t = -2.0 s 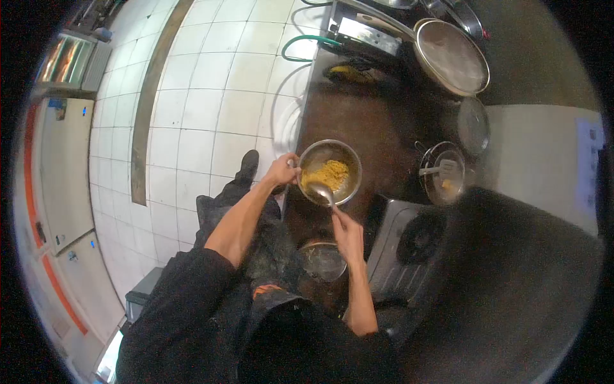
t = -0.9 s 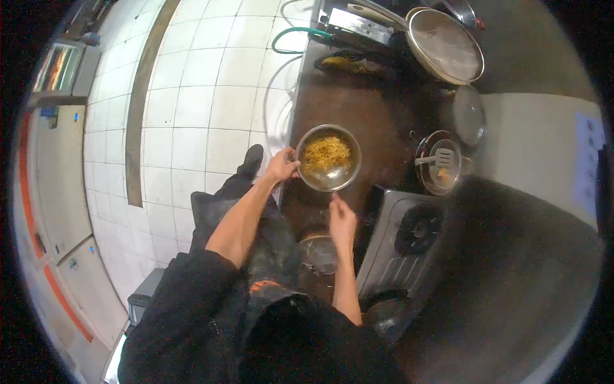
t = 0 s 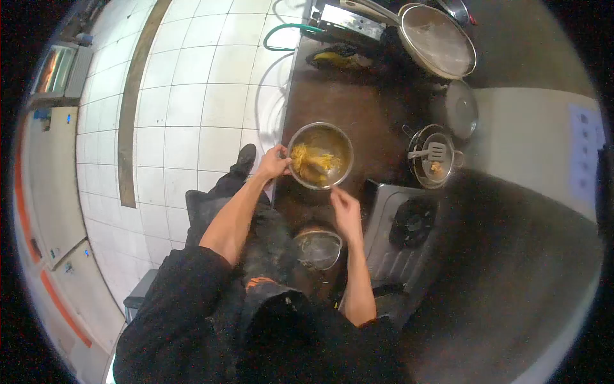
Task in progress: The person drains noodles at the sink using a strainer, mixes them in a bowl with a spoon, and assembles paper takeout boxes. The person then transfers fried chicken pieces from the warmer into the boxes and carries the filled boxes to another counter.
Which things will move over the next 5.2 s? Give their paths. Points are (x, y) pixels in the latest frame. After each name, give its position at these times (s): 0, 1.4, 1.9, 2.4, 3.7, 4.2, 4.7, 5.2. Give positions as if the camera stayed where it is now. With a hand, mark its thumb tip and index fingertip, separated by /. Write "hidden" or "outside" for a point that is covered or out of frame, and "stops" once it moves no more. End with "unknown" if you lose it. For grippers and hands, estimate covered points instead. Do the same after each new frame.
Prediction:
steel mixing bowl: (319, 156) (316, 158) (258, 169) (100, 224) hidden hidden (85, 366) outside
metal spoon: (326, 180) (330, 171) (281, 181) (113, 216) hidden hidden (81, 360) (104, 382)
yellow noodles: (314, 161) (304, 159) (245, 172) (93, 233) hidden hidden (86, 366) outside
left hand: (289, 160)/(286, 154) (287, 153)/(285, 141) (225, 169)/(225, 163) (94, 240)/(93, 235) unknown
right hand: (333, 193)/(332, 186) (340, 179)/(351, 176) (287, 181)/(298, 178) (108, 218)/(123, 209) unknown

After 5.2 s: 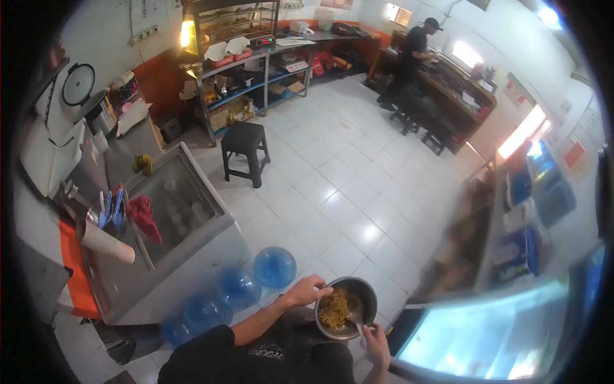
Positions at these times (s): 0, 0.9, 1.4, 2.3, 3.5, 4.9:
steel mixing bowl: (345, 308) (340, 106) (291, 62) (227, 38) (219, 41) (219, 41)
metal spoon: (358, 320) (350, 111) (299, 64) (228, 39) (219, 44) (223, 41)
yellow noodles: (333, 309) (335, 101) (289, 57) (230, 30) (223, 36) (223, 34)
left hand: (335, 285)/(328, 283) (328, 94)/(326, 100) (280, 57)/(279, 62) (221, 37)/(222, 40) (214, 41)/(212, 42) (219, 42)/(222, 43)
right hand: (368, 319)/(373, 317) (354, 108)/(359, 114) (302, 60)/(305, 65) (238, 39)/(233, 39) (226, 41)/(222, 42) (230, 40)/(224, 40)

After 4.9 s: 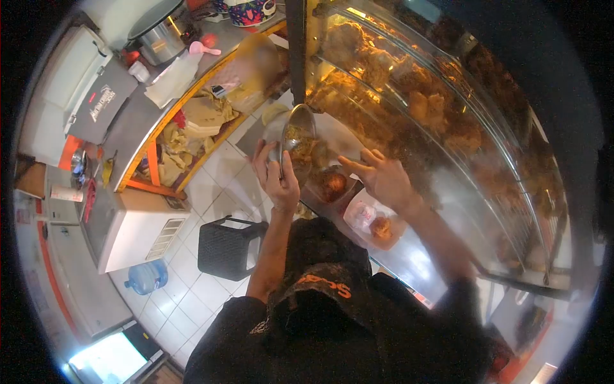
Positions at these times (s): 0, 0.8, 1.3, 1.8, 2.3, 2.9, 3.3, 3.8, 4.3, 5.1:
steel mixing bowl: (298, 146) (287, 145) (282, 143) (297, 140) (301, 137) (294, 135) (292, 140) (289, 139) (287, 133) (284, 136)
metal spoon: (333, 157) (314, 150) (306, 161) (319, 138) (339, 134) (294, 145) (296, 155) (311, 150) (300, 133) (328, 156)
yellow noodles: (306, 158) (312, 171) (313, 166) stops
left hand: (286, 154)/(284, 169) (268, 150)/(267, 163) (256, 144)/(257, 148) (252, 141)/(256, 145) (254, 135)/(255, 156) (250, 137)/(256, 151) (255, 142)/(257, 135) (260, 142)/(259, 135) (256, 137)/(258, 142) (266, 143)/(264, 153)
right hand: (363, 176)/(341, 157) (326, 179)/(318, 151) (329, 182)/(317, 161) (327, 169)/(324, 148) (341, 159)/(338, 135) (310, 173)/(307, 148) (318, 176)/(305, 156) (331, 175)/(316, 153) (323, 169)/(311, 143) (349, 183)/(336, 160)

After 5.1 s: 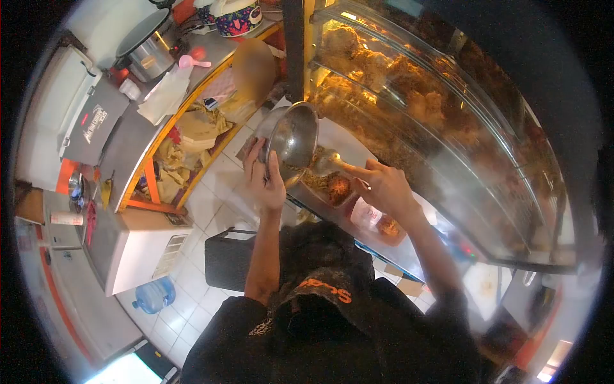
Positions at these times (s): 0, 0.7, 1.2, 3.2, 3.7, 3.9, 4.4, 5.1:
steel mixing bowl: (292, 145) (280, 145) (268, 158) (100, 274) (92, 259) stops
metal spoon: (335, 160) (337, 148) (329, 157) (99, 259) (84, 253) (85, 256) hidden hidden
left hand: (271, 152)/(270, 163) (261, 155)/(262, 162) (250, 178)/(253, 189) (105, 285)/(107, 286) (98, 266)/(105, 268) (115, 274)/(122, 276) (257, 227)/(254, 220) (312, 150)/(311, 153)
right hand: (355, 185)/(341, 164) (365, 173)/(356, 157) (356, 190)/(347, 170) (232, 311)/(238, 302) (244, 339)/(252, 333) (267, 334)/(277, 327) (382, 279)/(392, 272) (394, 229)/(396, 232)

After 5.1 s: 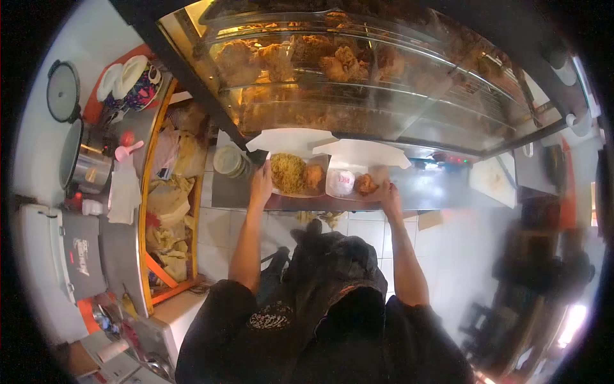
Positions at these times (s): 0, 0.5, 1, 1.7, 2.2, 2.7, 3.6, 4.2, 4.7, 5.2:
yellow noodles: (288, 172) (294, 177) (303, 187) (471, 210) (526, 186) (533, 172) hidden hidden hidden hidden
red paper takeout box: (296, 174) (303, 179) (309, 187) (474, 212) (530, 188) (537, 173) (541, 165) stops
red paper takeout box: (356, 181) (364, 187) (378, 192) (510, 221) (545, 206) (545, 182) (547, 175) stops
left hand: (268, 161)/(270, 163) (278, 160)/(280, 159) (283, 169)/(291, 172) (467, 196)/(463, 194) (531, 174)/(525, 170) (538, 162)/(531, 160) (488, 264)/(479, 263) (423, 282)/(416, 279) (423, 204)/(421, 208) (486, 83)/(456, 52)
right hand: (381, 182)/(384, 183) (394, 186)/(388, 181) (402, 190)/(400, 178) (519, 226)/(515, 216) (551, 214)/(546, 211) (552, 185)/(545, 184) (492, 240)/(489, 238) (554, 169)/(549, 169) (522, 183)/(517, 188) (507, 200)/(503, 204)

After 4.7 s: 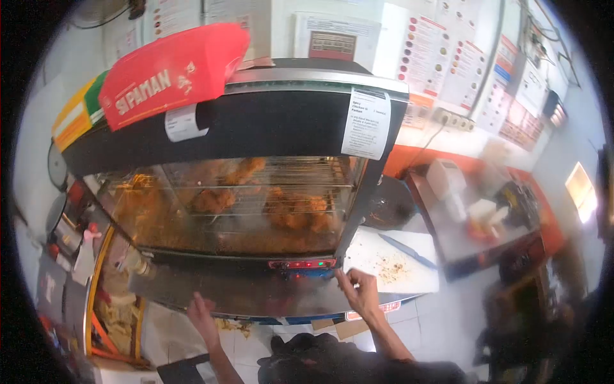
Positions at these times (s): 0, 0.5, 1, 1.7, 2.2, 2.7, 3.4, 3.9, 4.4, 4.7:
long white order receipt: (366, 123) (366, 123) (366, 123) (366, 123) (361, 131) (329, 172) (489, 234) (491, 229) hidden hidden
left hand: (196, 297)/(207, 303) (138, 201)/(131, 190) (146, 169)/(137, 154) (131, 221)/(124, 208) (145, 235)/(142, 224) (201, 245)/(197, 238) (329, 283)/(317, 278) (354, 294)/(339, 288) (344, 286)/(332, 283) (267, 272)/(263, 274)
right hand: (339, 273)/(341, 280) (314, 297)/(318, 304) (376, 204)/(409, 178) (356, 173)/(389, 140) (356, 177)/(387, 145) (334, 219)/(351, 193) (487, 242)/(485, 243) (487, 230)/(488, 232) (474, 251)/(479, 251) (459, 263)/(459, 260)

